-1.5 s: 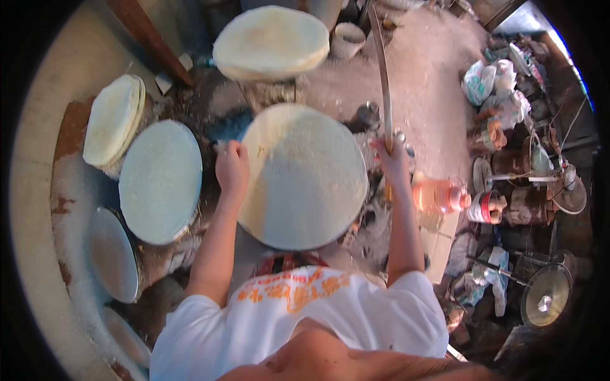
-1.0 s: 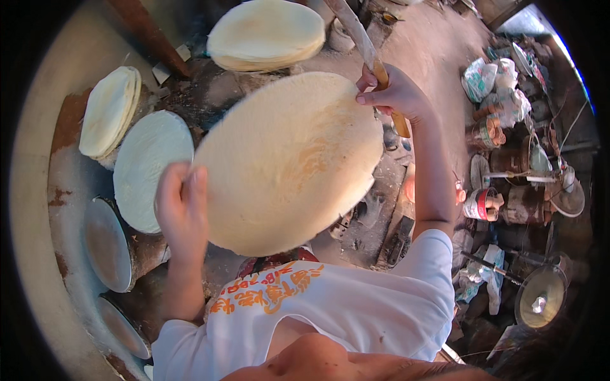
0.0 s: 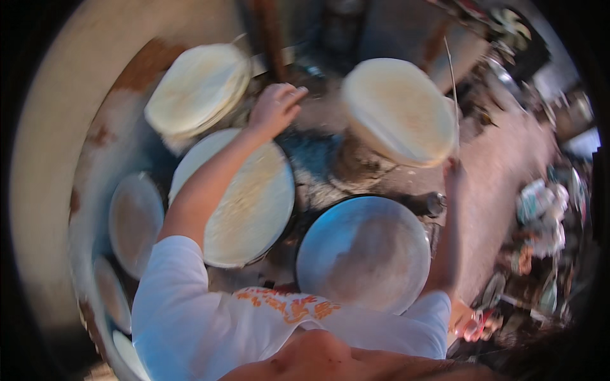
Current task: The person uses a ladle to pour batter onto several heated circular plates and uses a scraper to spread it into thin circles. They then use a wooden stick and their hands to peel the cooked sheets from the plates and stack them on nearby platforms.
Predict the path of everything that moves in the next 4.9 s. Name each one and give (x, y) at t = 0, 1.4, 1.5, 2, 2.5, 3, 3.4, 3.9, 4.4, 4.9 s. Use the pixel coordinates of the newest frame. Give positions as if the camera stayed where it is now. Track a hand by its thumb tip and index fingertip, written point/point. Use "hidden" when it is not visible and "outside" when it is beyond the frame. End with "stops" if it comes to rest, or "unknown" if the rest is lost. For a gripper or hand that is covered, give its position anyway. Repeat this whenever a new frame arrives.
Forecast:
long flat wooden scraper stick: (455, 107) (306, 106) (310, 100) (478, 91) (469, 121) (170, 284) outside outside outside outside
thin round cooked sheet: (238, 198) (232, 153) (237, 149) (403, 84) (406, 113) hidden hidden hidden hidden hidden
left hand: (296, 107)/(303, 91) (194, 123)/(188, 120) (201, 117)/(195, 113) (465, 43)/(482, 39) (262, 148)/(271, 132) (229, 378)/(227, 376) outside outside outside unknown
right hand: (448, 163)/(448, 161) (295, 197)/(310, 191) (296, 188)/(311, 181) (418, 124)/(422, 130) (431, 152)/(436, 159) (213, 309)/(224, 309) outside outside outside outside

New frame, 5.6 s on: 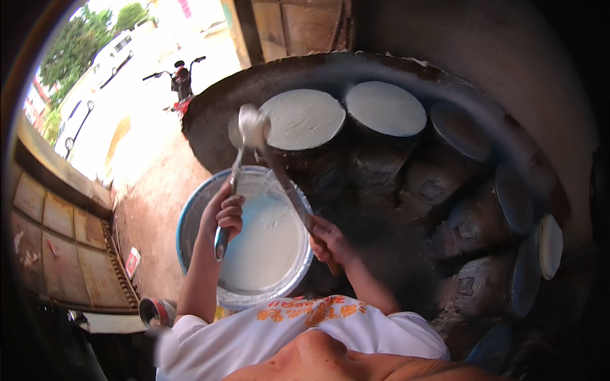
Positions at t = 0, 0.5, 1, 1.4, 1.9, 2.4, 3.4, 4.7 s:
long flat wooden scraper stick: (294, 198) (449, 251) (471, 326) (506, 309) (517, 308) (526, 290) (530, 288) (526, 275)
metal ladle: (235, 173) (452, 192) (546, 275) (534, 292) (533, 278) (533, 263) (532, 252) (516, 246)
left hand: (225, 187)/(224, 193) (435, 197)/(447, 200) (544, 272)/(540, 272) (534, 290)/(532, 292) (529, 280)/(533, 282) (527, 261)/(532, 263) (529, 254)/(532, 252) (510, 254)/(513, 246)
right hand: (318, 229)/(306, 219) (442, 288)/(443, 272) (460, 330)/(470, 326) (498, 303)/(501, 307) (501, 303)/(507, 304) (509, 296)/(514, 296) (517, 291)/(519, 290) (518, 297)/(522, 290)

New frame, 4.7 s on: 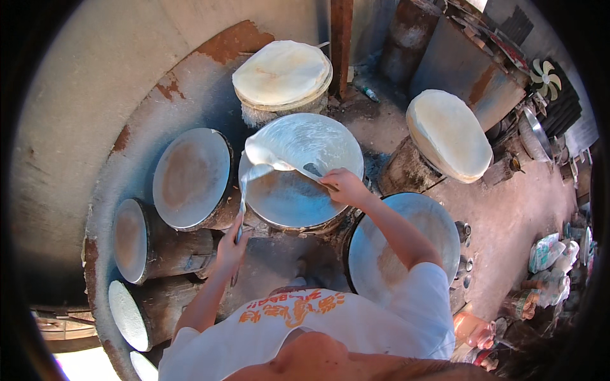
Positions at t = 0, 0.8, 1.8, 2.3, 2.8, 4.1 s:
long flat wooden scraper stick: (300, 170) (299, 176) (298, 181) (282, 210) (308, 224) (329, 217)
metal ladle: (242, 210) (256, 229) (208, 204) (165, 209) (180, 205) (270, 170)
left hand: (248, 234)/(242, 216) (254, 264)/(251, 245) (213, 241)/(212, 216) (166, 231)/(172, 206) (181, 233)/(185, 205) (271, 169)/(260, 177)
right hand: (334, 189)/(324, 180) (344, 182)/(335, 176) (308, 236)/(309, 224) (273, 225)/(280, 219) (305, 247)/(312, 236) (336, 259)/(342, 248)

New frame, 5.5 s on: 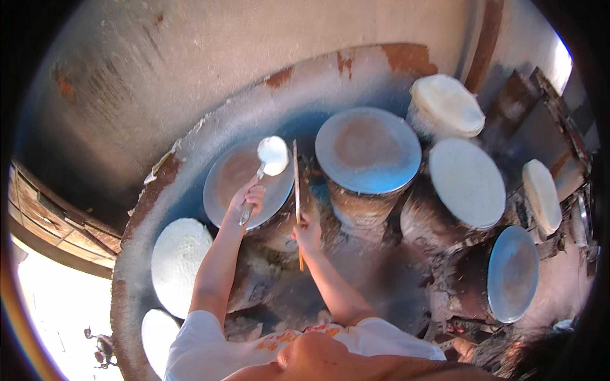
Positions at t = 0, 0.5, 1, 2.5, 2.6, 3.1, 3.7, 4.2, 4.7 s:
long flat wooden scraper stick: (297, 200) (289, 182) (272, 159) (251, 155) (243, 178) (252, 184) (256, 187) (275, 167) (222, 234)
metal ladle: (259, 175) (250, 159) (230, 164) (226, 212) (228, 221) (245, 236) (240, 257) (253, 240) (181, 236)
left hand: (256, 175)/(251, 185) (246, 168)/(247, 158) (232, 175)/(230, 162) (240, 225)/(227, 214) (246, 237)/(231, 226) (262, 251)/(247, 241) (258, 274)/(241, 266) (276, 261)/(258, 251) (197, 251)/(184, 238)
right hand: (295, 222)/(295, 208) (287, 213)/(287, 198) (286, 195)/(282, 181) (280, 158)/(271, 156) (279, 173)/(269, 173) (283, 164)/(274, 167) (297, 159)/(285, 163) (312, 168)/(300, 168) (233, 245)/(234, 243)

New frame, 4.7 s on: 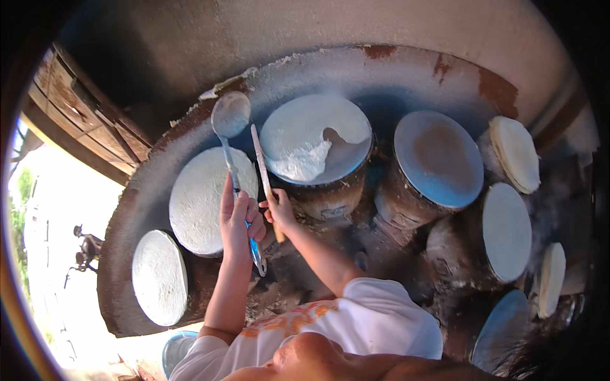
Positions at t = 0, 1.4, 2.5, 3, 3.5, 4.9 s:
long flat wooden scraper stick: (265, 179) (363, 138) (365, 152) (364, 142) (254, 337) outside
metal ladle: (233, 170) (318, 142) (313, 128) (313, 157) (163, 363) outside
left hand: (247, 194)/(234, 173) (329, 175)/(318, 151) (311, 125)/(307, 133) (302, 163)/(299, 174) outside/(178, 377) outside
right hand: (273, 194)/(274, 192) (382, 166)/(378, 161) (393, 178)/(390, 171) (375, 176)/(374, 165) (300, 330)/(287, 325) outside

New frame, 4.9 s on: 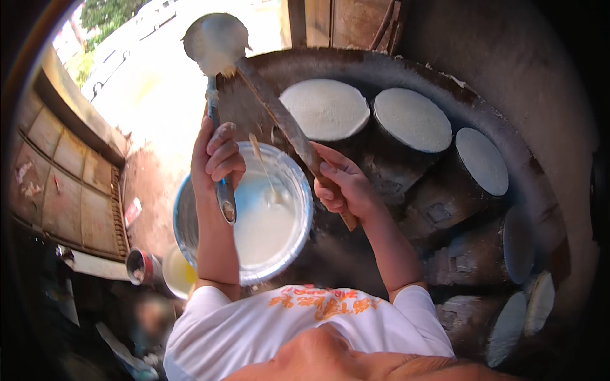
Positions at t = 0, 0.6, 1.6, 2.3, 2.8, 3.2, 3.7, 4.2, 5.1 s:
long flat wooden scraper stick: (295, 135) (386, 226) outside outside outside outside outside outside outside
metal ladle: (213, 107) (366, 169) outside outside outside outside outside (463, 377) (462, 362)
left hand: (206, 125)/(208, 149) (349, 173)/(338, 183) outside outside outside (465, 375)/outside outside (452, 374)/(462, 373) (448, 362)/(457, 359)
right hand: (320, 171)/(306, 155) (386, 264)/(382, 250) outside outside outside outside outside outside outside

